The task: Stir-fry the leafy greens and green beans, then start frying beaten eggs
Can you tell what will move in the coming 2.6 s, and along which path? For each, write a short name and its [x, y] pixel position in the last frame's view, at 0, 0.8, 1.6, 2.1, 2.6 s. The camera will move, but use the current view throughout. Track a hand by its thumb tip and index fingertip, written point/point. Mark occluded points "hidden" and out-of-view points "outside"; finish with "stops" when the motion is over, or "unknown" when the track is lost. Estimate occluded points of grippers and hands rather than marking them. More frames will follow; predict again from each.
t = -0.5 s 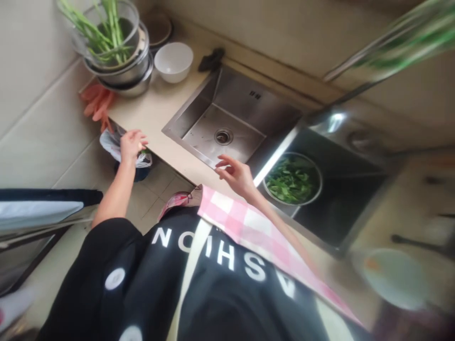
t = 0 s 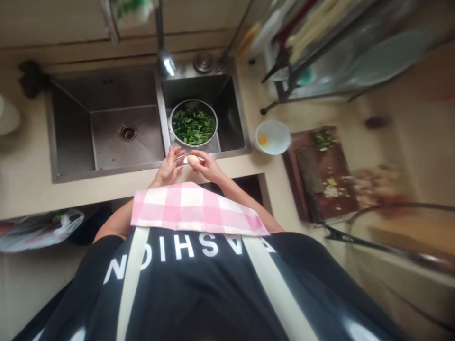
egg: [193, 160] [243, 156] [288, 128] [282, 130] [337, 101]
left hand: [168, 143]/[182, 147] [248, 137]/[243, 134] [280, 133]/[286, 127] [276, 132]/[279, 131] [328, 100]/[325, 106]
right hand: [191, 162]/[189, 154] [242, 157]/[239, 149] unknown

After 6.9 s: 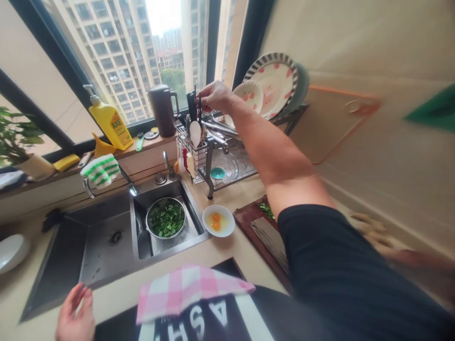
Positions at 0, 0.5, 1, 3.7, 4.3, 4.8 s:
small white bowl with egg: [218, 222] [218, 222] [218, 222] hidden outside outside
pair of red chopsticks: hidden hidden [180, 227] outside outside outside
left hand: [91, 289]/[87, 286] [103, 269]/[95, 264] [190, 215]/[193, 210] unknown

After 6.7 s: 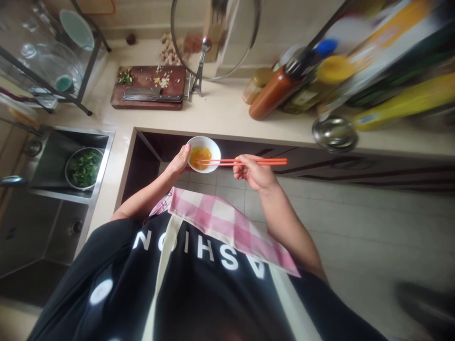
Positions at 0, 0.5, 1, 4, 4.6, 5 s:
small white bowl with egg: [203, 154] [205, 154] [203, 155] [206, 155] [214, 158] [222, 153]
pair of red chopsticks: [244, 162] [248, 159] [255, 156] [257, 155] [268, 162] [268, 155]
left hand: [189, 141]/[194, 143] [191, 140]/[197, 143] [191, 140]/[196, 144] [197, 140]/[198, 144] [201, 144]/[205, 147] [210, 136]/[215, 142]
right hand: [240, 152]/[240, 159] [243, 152]/[242, 159] [243, 152]/[242, 160] [248, 148]/[246, 157] [255, 157]/[254, 165] [261, 149]/[257, 158]

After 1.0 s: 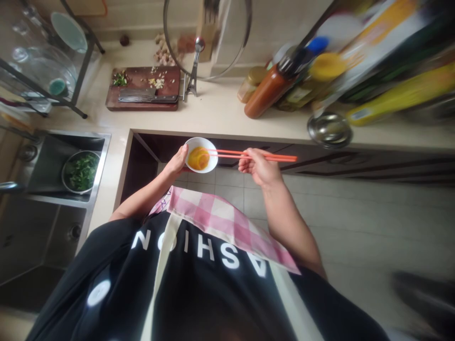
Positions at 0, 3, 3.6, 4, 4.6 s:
small white bowl with egg: [200, 155] [203, 155] [211, 158] [218, 153] [225, 136]
pair of red chopsticks: [251, 155] [253, 155] [264, 161] [264, 154] [287, 135]
left hand: [188, 141]/[193, 145] [194, 141]/[195, 145] [198, 145]/[202, 148] [207, 137]/[212, 143] [213, 119]/[218, 128]
right hand: [239, 152]/[239, 160] [244, 148]/[242, 156] [252, 157]/[250, 165] [257, 149]/[254, 157] [269, 131]/[266, 143]

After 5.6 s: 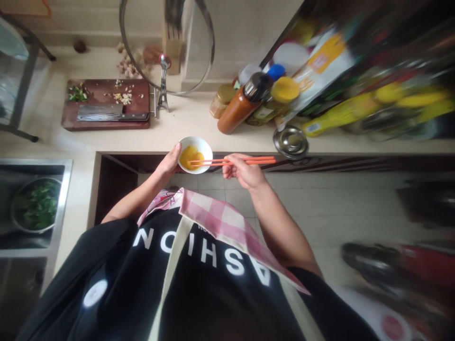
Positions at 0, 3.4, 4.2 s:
small white bowl with egg: [195, 154] [191, 149] [194, 139]
pair of red chopsticks: [233, 162] [227, 154] [228, 142]
left hand: [180, 139]/[188, 143] [176, 133]/[185, 140] [180, 123]/[187, 129]
right hand: [229, 153]/[227, 159] [222, 144]/[222, 151] [223, 132]/[224, 141]

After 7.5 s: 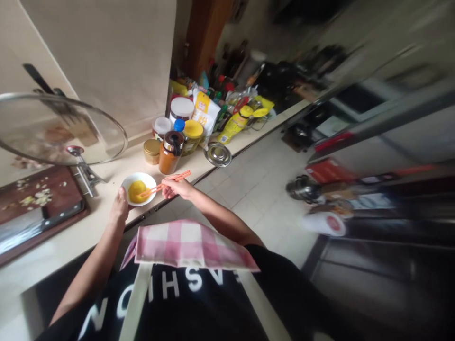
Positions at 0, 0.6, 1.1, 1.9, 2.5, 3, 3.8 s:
small white bowl with egg: [143, 190] [143, 191] [195, 193] [252, 155] [239, 141] [235, 140] [255, 133]
pair of red chopsticks: [165, 185] [167, 187] [231, 201] [286, 156] [267, 136] [261, 136] [268, 133]
right hand: [162, 177]/[164, 183] [165, 184]/[165, 188] [227, 193]/[226, 200] [288, 152]/[279, 154] [273, 131]/[263, 137] [268, 134]/[256, 136] [281, 132]/[272, 134]

